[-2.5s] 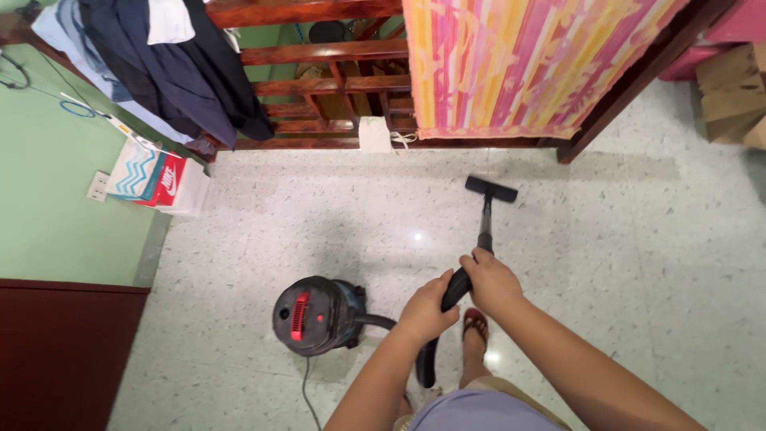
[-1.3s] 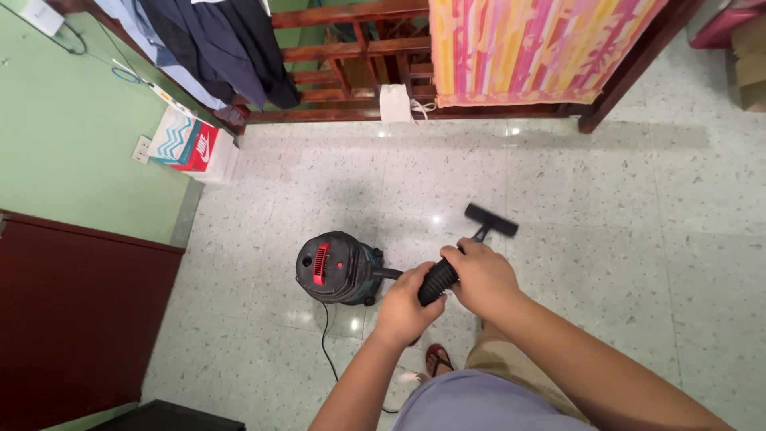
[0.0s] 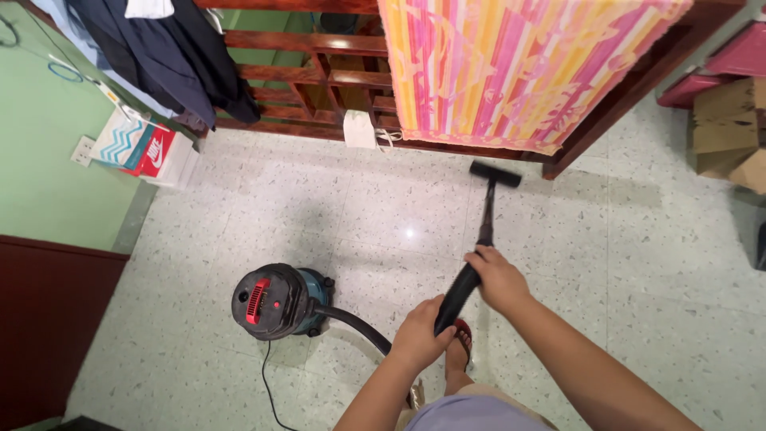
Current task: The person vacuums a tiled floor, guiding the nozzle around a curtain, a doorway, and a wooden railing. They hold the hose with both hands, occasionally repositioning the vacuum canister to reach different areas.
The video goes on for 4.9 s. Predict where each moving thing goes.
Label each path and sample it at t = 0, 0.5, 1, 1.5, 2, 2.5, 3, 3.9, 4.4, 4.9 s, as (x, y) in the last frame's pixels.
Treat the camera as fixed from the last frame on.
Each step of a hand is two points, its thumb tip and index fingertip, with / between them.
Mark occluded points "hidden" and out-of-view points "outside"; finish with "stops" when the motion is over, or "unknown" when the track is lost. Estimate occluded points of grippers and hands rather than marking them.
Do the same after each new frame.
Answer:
black vacuum hose with wand and floor nozzle: (483, 248) (419, 345) (430, 348) (510, 248) (538, 216) (515, 219) (488, 294) (531, 340) (564, 272) (544, 371)
black and teal vacuum canister with red handle: (278, 302) (278, 302) (278, 302) (278, 302) (278, 302) (343, 272) (356, 282) stops
left hand: (452, 331)/(443, 297) (392, 397)/(382, 355) (392, 404)/(391, 361) (466, 334)/(454, 303) (512, 303)/(493, 285) (486, 308)/(471, 274) (447, 380)/(435, 340) outside/(510, 395) (532, 397)/(515, 365) outside/(528, 397)
right hand: (482, 278)/(468, 257) (407, 376)/(398, 346) (410, 379)/(405, 355) (504, 274)/(491, 253) (536, 256)/(519, 225) (515, 251)/(494, 235) (485, 329)/(464, 315) (518, 369)/(542, 341) (554, 288)/(570, 266) (531, 389)/(545, 348)

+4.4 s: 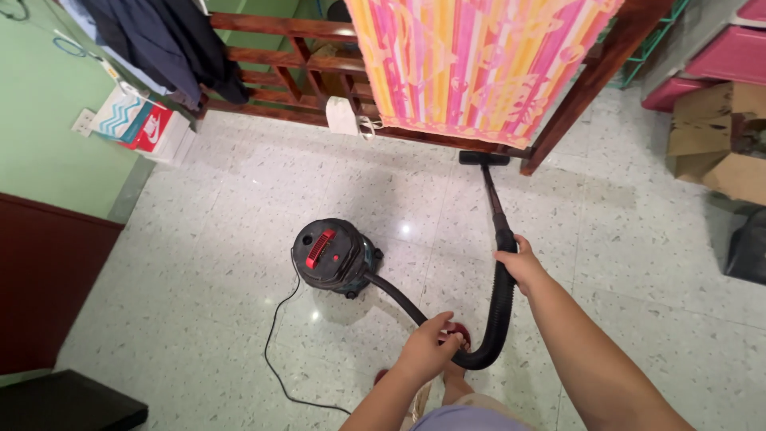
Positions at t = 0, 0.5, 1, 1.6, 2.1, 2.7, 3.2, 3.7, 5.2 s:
black vacuum hose with wand and floor nozzle: (506, 241) (466, 310) (458, 318) (475, 218) (456, 266) (433, 314) (462, 239) (476, 247) (605, 281)
left hand: (459, 338)/(449, 313) (466, 382)/(451, 333) (458, 391)/(448, 336) (461, 297)/(445, 272) (455, 328)/(439, 292) (412, 373)/(412, 327) (432, 317)/(423, 283) (433, 334)/(432, 305) (571, 374)/(553, 349)
right hand: (496, 254)/(514, 237) (454, 326)/(474, 297) (448, 339)/(468, 307) (471, 233)/(479, 212) (450, 277)/(461, 257) (437, 335)/(426, 296) (461, 254)/(453, 241) (478, 267)/(467, 248) (604, 313)/(590, 280)

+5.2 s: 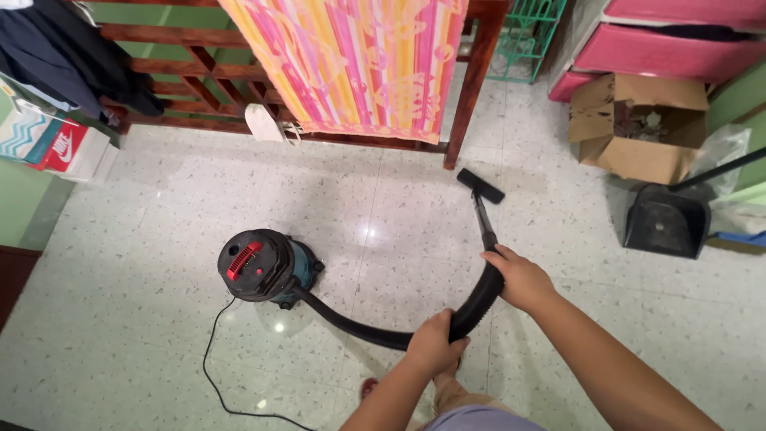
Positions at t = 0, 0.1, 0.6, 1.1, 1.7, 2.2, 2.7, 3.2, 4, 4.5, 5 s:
black vacuum hose with wand and floor nozzle: (493, 253) (507, 257) (548, 279) (555, 228) (601, 232) (591, 237) (589, 168) (590, 168) (600, 151) (590, 117) (606, 138)
black and teal vacuum canister with red handle: (266, 266) (273, 268) (340, 267) (388, 276) stops
left hand: (466, 342)/(453, 322) (478, 344)/(465, 323) (525, 368)/(513, 332) (564, 312)/(540, 279) (623, 286)/(592, 242) (589, 293)/(576, 248) (599, 238)/(570, 209) (612, 226)/(574, 206) (625, 202)/(596, 183) (607, 194)/(576, 182) (626, 192)/(587, 185)
right hand: (495, 282)/(483, 253) (509, 282)/(499, 258) (559, 300)/(540, 271) (566, 251)/(547, 238) (616, 247)/(591, 226) (599, 255)/(577, 231) (602, 180)/(579, 172) (591, 197)/(571, 184) (607, 179)/(589, 166) (595, 140)/(576, 130) (617, 152)/(603, 129)

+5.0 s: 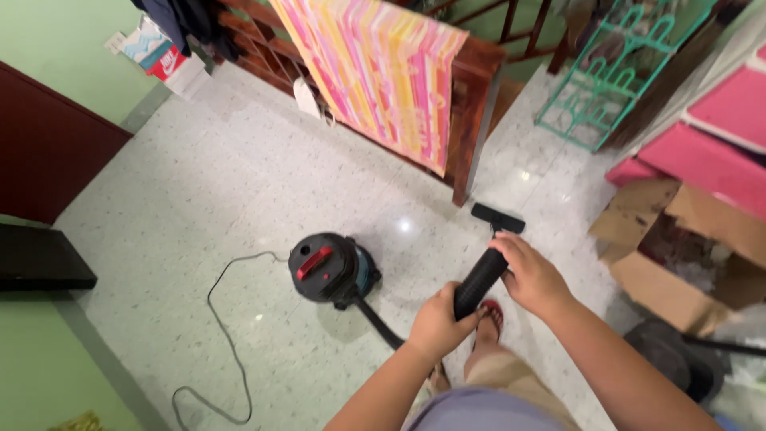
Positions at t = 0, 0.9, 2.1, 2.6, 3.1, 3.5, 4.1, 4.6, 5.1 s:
black vacuum hose with wand and floor nozzle: (497, 253) (550, 192) (595, 260) (596, 204) (582, 245) (559, 300) (605, 198) (599, 197) (553, 264)
left hand: (482, 314)/(462, 288) (533, 287)/(513, 274) (603, 369)/(568, 347) (593, 293)/(566, 284) (583, 311)/(560, 272) (541, 358)/(531, 310) (575, 289)/(554, 254) (575, 276)/(553, 243) (526, 315)/(528, 272)
right hand: (507, 271)/(492, 244) (548, 215)/(539, 197) (594, 278)/(589, 256) (603, 227)/(587, 207) (592, 268)/(573, 250) (566, 323)/(545, 287) (596, 212)/(589, 202) (594, 219)/(580, 208) (556, 279)/(546, 256)

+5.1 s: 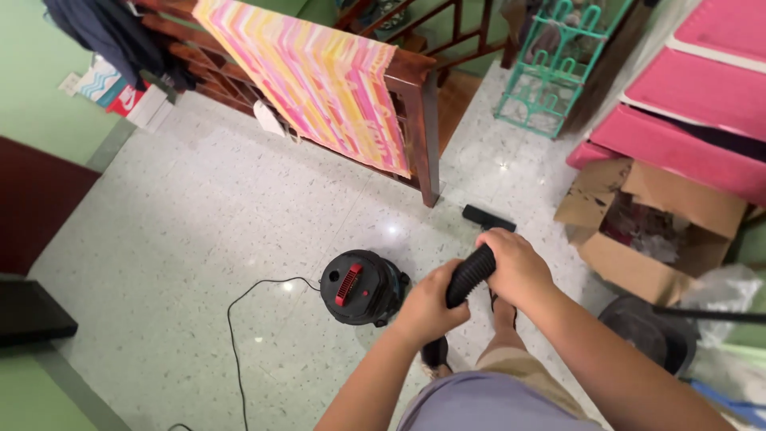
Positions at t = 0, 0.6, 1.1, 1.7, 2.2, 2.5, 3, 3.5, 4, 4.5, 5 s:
black vacuum hose with wand and floor nozzle: (486, 253) (523, 214) (578, 181) (538, 222) (543, 215) (578, 172) (566, 172) (528, 193) (534, 157) (519, 161) (475, 180)
left hand: (463, 306)/(463, 263) (499, 267)/(497, 224) (560, 235)/(551, 205) (508, 272)/(506, 231) (516, 263)/(518, 215) (560, 225)/(551, 184) (560, 224)/(543, 186) (521, 238)/(511, 192) (529, 198)/(514, 168) (513, 204)/(500, 173) (472, 221)/(458, 182)
right hand: (493, 267)/(480, 246) (517, 230)/(510, 215) (568, 199)/(564, 189) (531, 243)/(524, 221) (534, 234)/(530, 209) (560, 195)/(561, 175) (552, 202)/(549, 181) (521, 218)/(516, 187) (527, 180)/(523, 160) (510, 185)/(508, 166) (478, 213)/(468, 179)

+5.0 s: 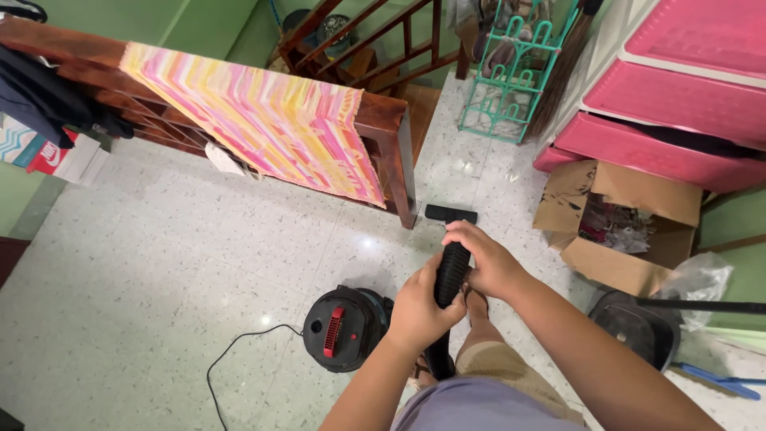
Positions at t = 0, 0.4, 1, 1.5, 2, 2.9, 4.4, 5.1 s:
black vacuum hose with wand and floor nozzle: (457, 247) (477, 198) (468, 196) (445, 228) (464, 160) (474, 144) (431, 257) (477, 181)
left hand: (460, 297)/(440, 253) (484, 250)/(464, 215) (473, 249)/(454, 215) (455, 280)/(429, 237) (475, 207)/(453, 178) (489, 188)/(465, 157) (427, 313)/(413, 265) (469, 255)/(450, 218)
right hand: (463, 277)/(449, 245) (480, 227)/(470, 206) (471, 227)/(458, 204) (454, 251)/(435, 228) (470, 186)/(459, 165) (477, 163)/(466, 148) (435, 271)/(421, 254) (477, 193)/(471, 183)

